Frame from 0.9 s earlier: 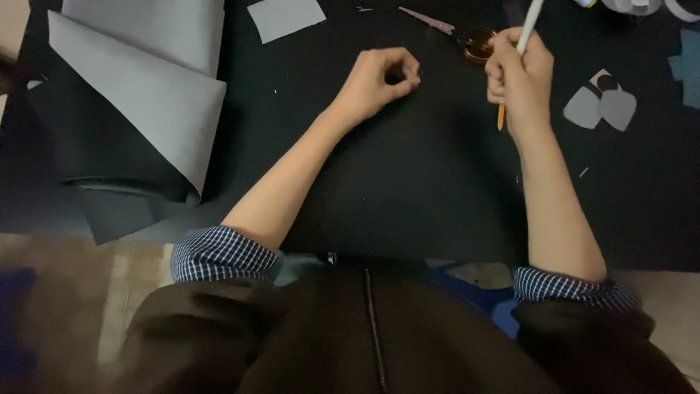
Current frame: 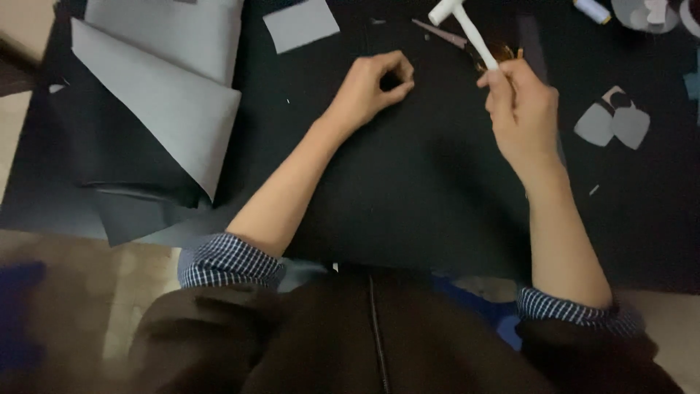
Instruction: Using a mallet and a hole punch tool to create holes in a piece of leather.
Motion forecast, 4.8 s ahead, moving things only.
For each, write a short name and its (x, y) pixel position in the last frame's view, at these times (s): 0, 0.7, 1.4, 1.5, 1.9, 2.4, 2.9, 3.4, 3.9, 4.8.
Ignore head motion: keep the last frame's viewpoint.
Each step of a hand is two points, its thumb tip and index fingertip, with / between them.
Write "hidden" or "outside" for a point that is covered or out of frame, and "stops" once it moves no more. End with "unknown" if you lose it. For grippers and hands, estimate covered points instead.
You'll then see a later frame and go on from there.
white mallet: (472, 35) (490, 46) (491, 36) (481, 42) (463, 57) (471, 56) (473, 60) (467, 69) (496, 44) (504, 35)
left hand: (412, 82)/(406, 84) (412, 94)/(410, 83) (411, 93)/(406, 82) (410, 94)/(405, 84) (409, 97)/(406, 88) (408, 95)/(404, 88) (414, 92)/(408, 86) stops
right hand: (491, 77)/(481, 85) (493, 92)/(482, 104) (490, 73)/(484, 74) (487, 75)/(484, 77) (477, 88)/(481, 85) (487, 86)/(480, 96) (480, 100)/(482, 106) (478, 102)/(474, 113) (497, 87)/(485, 105) (504, 86)/(493, 99)

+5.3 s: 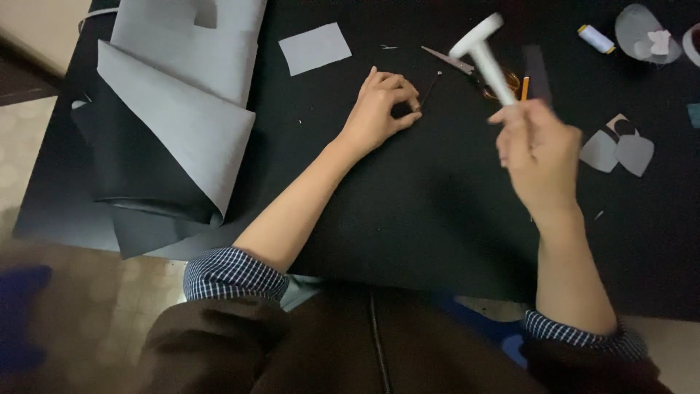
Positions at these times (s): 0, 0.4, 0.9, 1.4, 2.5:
white mallet: (494, 77) (525, 83) (447, 134) (484, 108) (489, 111)
small black leather piece: (425, 92) (441, 124) (437, 146) (438, 150) (443, 148)
left hand: (420, 116)/(418, 111) (434, 141)/(430, 138) (428, 136)/(435, 127) (429, 144)/(439, 138) (425, 144)/(439, 140)
right hand: (509, 113)/(493, 122) (507, 110)/(515, 87) (449, 129)/(449, 144) (467, 108)/(457, 130) (473, 108)/(464, 127)

